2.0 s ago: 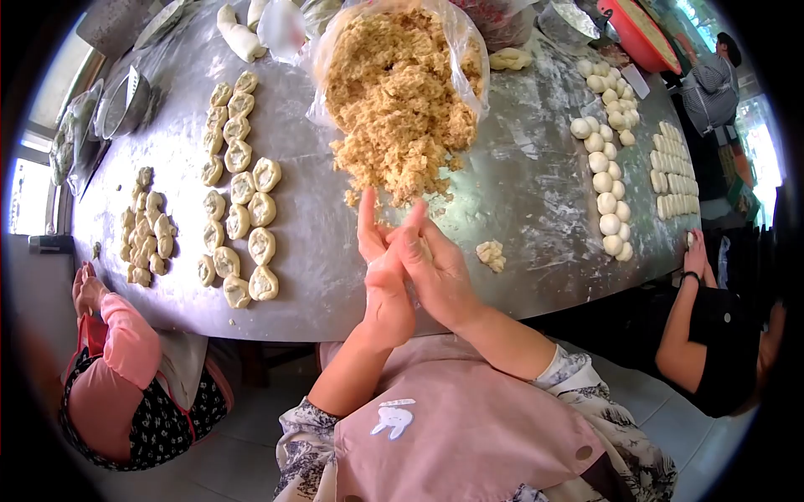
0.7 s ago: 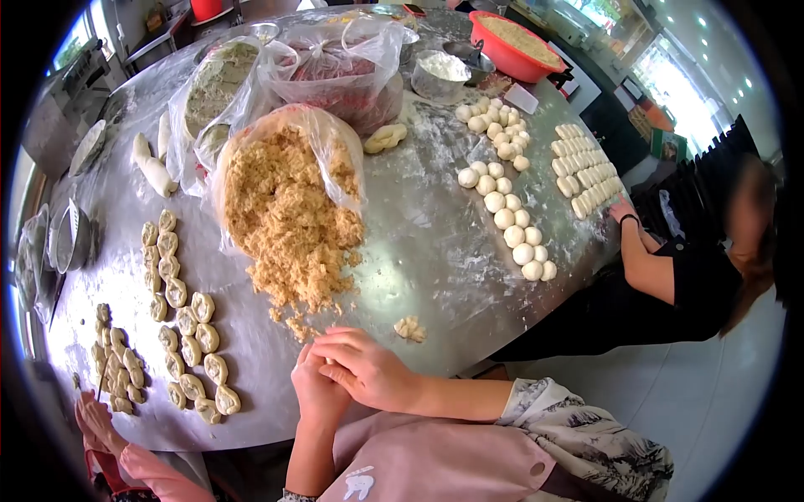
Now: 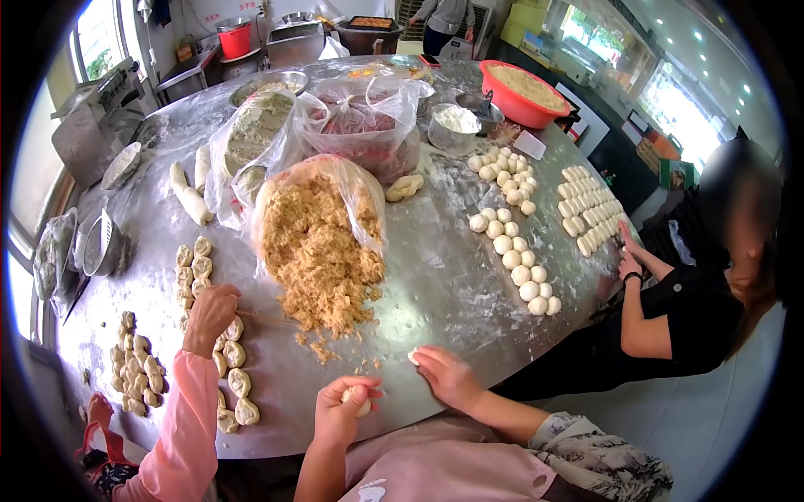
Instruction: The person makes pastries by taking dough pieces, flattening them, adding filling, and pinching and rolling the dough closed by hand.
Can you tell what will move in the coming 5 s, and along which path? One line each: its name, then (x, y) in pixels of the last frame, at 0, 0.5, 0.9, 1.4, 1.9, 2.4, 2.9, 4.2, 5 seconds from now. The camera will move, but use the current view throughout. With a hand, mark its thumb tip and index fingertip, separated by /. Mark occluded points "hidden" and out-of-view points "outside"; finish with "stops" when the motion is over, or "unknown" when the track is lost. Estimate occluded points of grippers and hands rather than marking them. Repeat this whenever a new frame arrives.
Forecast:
filled dough piece: (357, 400) (329, 386) (352, 384) (460, 259) (500, 205) (491, 203) hidden (467, 221) (467, 221)
filled dough piece: (227, 420) (227, 420) (227, 420) (227, 420) (227, 420) (227, 420) (227, 420) (302, 391) (316, 372)
clump of golden filling: hidden hidden hidden hidden hidden hidden hidden (327, 341) (323, 365)
left hand: (363, 382)/(370, 388) (272, 364)/(312, 383) (306, 368)/(345, 372) (362, 356)/(382, 346) (356, 342)/(366, 333) (368, 358)/(377, 350) (231, 421)/(216, 416) (294, 382)/(304, 370) (310, 363)/(320, 348)
right hand: (421, 367)/(417, 357) (346, 388)/(343, 356) (348, 379)/(331, 369) (375, 362)/(356, 353) (500, 196)/(504, 198) (487, 191)/(492, 193) (439, 265)/(439, 250) (331, 348)/(330, 340) (329, 365)/(321, 357)

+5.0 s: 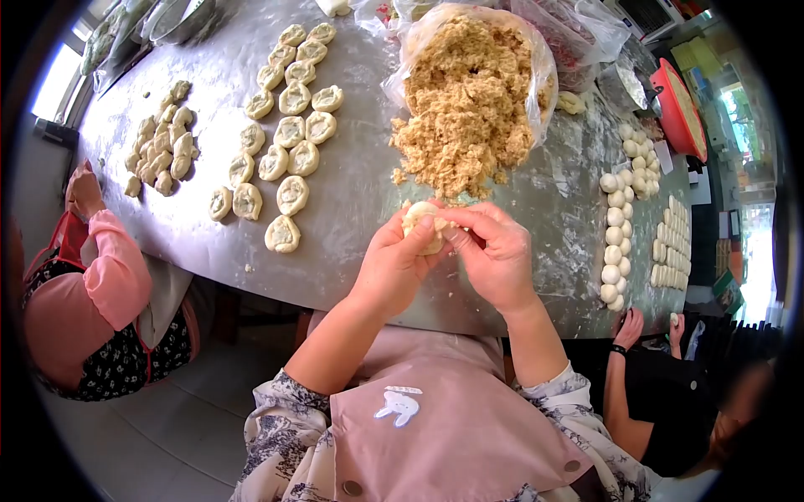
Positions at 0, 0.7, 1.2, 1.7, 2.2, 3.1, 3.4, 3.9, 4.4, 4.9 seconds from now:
filled dough piece: (423, 227) (409, 218) (418, 222) (442, 242) (449, 232) (473, 236) (473, 240) (471, 247) (470, 254) (469, 285)
clump of golden filling: (442, 223) (422, 217) (428, 221) hidden hidden hidden hidden hidden hidden hidden
left hand: (425, 214)/(439, 201) (402, 205)/(409, 190) (403, 208)/(423, 199) (451, 228)/(459, 215) (458, 230)/(469, 206) (398, 247)/(423, 170) (513, 322)/(484, 203) (474, 300)/(485, 236) (466, 267)/(463, 253) (483, 276)/(481, 279)
right hand: (448, 228)/(447, 212) (424, 248)/(444, 222) (453, 225)/(474, 199) (420, 274)/(440, 224) (465, 230)/(453, 216) (470, 210)/(463, 198) (480, 208)/(500, 152) (485, 241)/(470, 185) (462, 259)/(469, 244) (543, 255)/(548, 247)

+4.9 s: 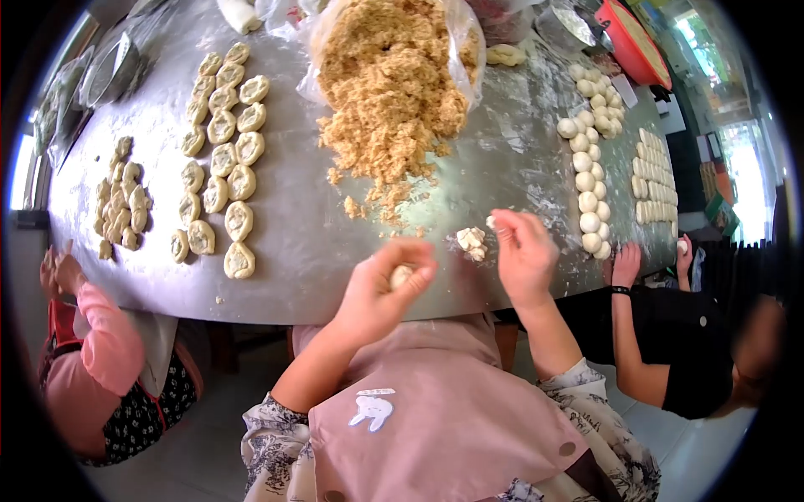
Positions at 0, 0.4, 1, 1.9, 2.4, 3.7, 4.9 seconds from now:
filled dough piece: (402, 277) (383, 284) (340, 255) (442, 199) (594, 109) (564, 102) (564, 102)
filled dough piece: (180, 246) (180, 246) (180, 246) (180, 246) (180, 246) (178, 245) (314, 229)
left hand: (429, 260)/(430, 263) (346, 207)/(369, 262) (346, 225)/(391, 204) (370, 218)/(407, 186) (372, 214)/(387, 204) (184, 244)/(166, 253) (302, 219)/(320, 198)
right hand: (499, 222)/(501, 212) (486, 233)/(489, 211) (378, 243)/(362, 236) (405, 224)/(393, 207) (580, 111)/(592, 105) (381, 200)/(386, 158) (418, 167)/(420, 166)

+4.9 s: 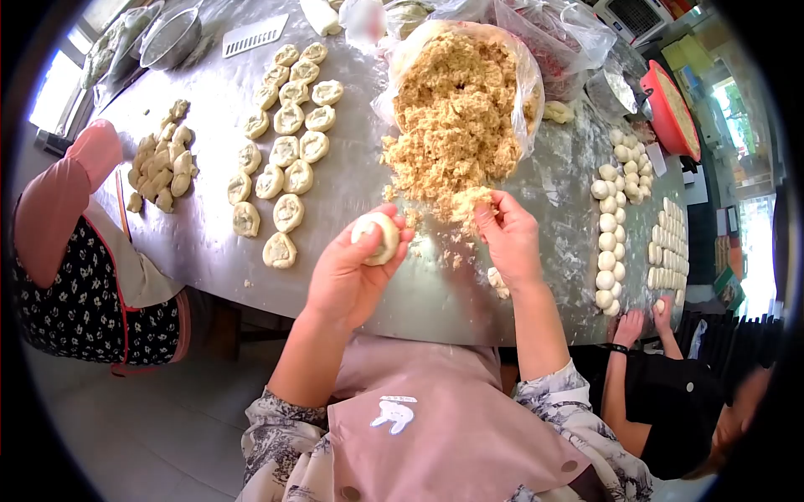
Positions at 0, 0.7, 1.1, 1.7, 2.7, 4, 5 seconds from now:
filled dough piece: (376, 237) (427, 220) (423, 225) (417, 226) (437, 231) (447, 250) hidden
clump of golden filling: (472, 202) (440, 211) (426, 219) hidden hidden hidden hidden
left hand: (371, 225)/(387, 211) (437, 219)/(434, 200) (434, 226)/(435, 204) (419, 218)/(430, 204) (447, 230)/(457, 215) (428, 267)/(427, 185) (452, 320)/(471, 280)
right hand: (474, 203)/(473, 202) (444, 220)/(446, 210) (464, 209)/(469, 182) (441, 240)/(442, 218) (456, 227)/(442, 213) (460, 213)/(444, 231) (449, 243)/(446, 202)

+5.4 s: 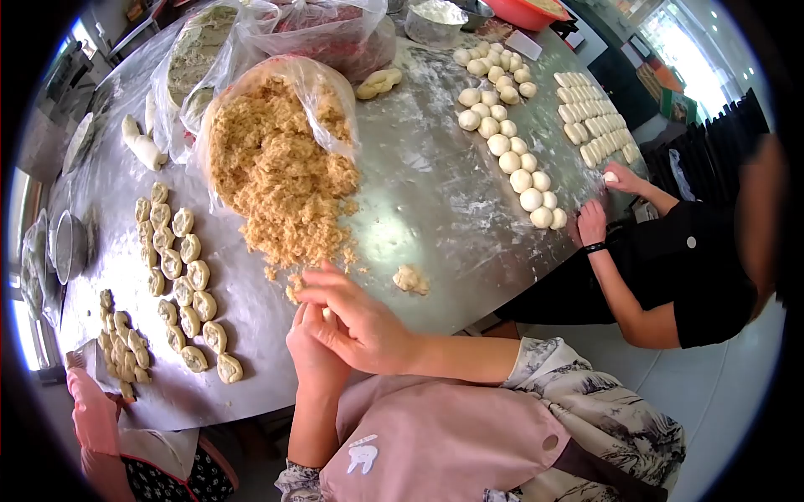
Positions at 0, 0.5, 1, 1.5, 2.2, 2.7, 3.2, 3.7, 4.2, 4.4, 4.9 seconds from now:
filled dough piece: hidden (354, 349) (308, 351) (292, 324) (304, 320) (398, 193) (463, 99) (459, 104) stops
filled dough piece: (229, 369) (229, 369) (229, 369) (229, 369) (229, 369) (229, 369) (229, 369) (229, 369) (229, 369) (229, 369) (251, 368)
left hand: (346, 312)/(336, 306) (373, 343)/(369, 354) (247, 311)/(285, 345) (216, 334)/(256, 275) (250, 323)/(301, 291) (280, 301)/(305, 263) (301, 341)/(309, 330) (292, 346)/(301, 334) (223, 387)/(203, 389) (224, 375)/(210, 381) (255, 364)/(241, 362)
right hand: (311, 329)/(304, 298) (397, 253)/(397, 247) (386, 294)/(387, 267) (297, 307)/(287, 311) (298, 319)/(300, 314) (390, 202)/(404, 180) (457, 107)/(463, 90) (456, 101)/(463, 98) (402, 175)/(405, 142) (379, 289)/(360, 238) (343, 279)/(330, 259)

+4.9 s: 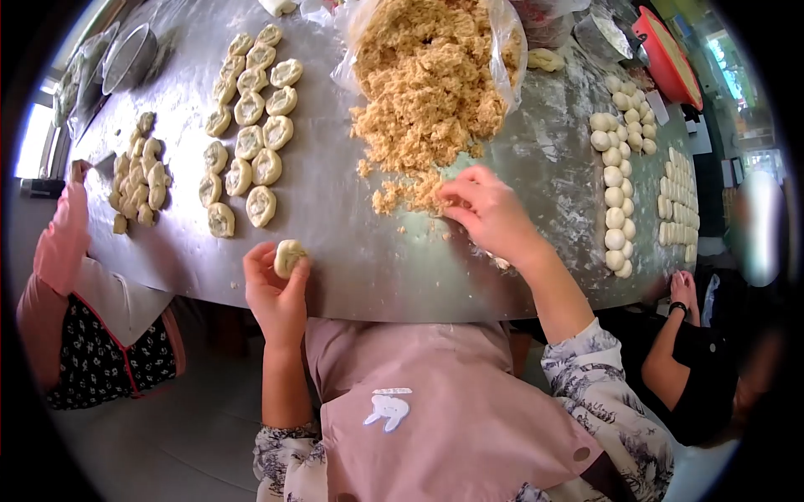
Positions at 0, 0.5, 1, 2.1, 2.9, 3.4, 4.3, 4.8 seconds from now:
filled dough piece: (289, 259) (372, 250) (402, 208) (402, 234) (421, 231) (441, 230) (418, 253) (444, 280)
clump of golden filling: (433, 196) (431, 188) (423, 212) hidden hidden hidden hidden hidden
left hand: (299, 257)/(283, 247) (364, 232)/(388, 222) (404, 200)/(412, 186) (404, 226)/(413, 200) (414, 228)/(418, 206) (357, 298)/(369, 171) (432, 254)/(426, 238) (455, 293)/(440, 298)
right hand: (447, 213)/(445, 187) (447, 193)/(449, 181) (426, 218)/(420, 199) (389, 264)/(394, 207) (464, 221)/(421, 162) (409, 216)/(402, 204) (402, 258)/(408, 210) (468, 250)/(470, 243)

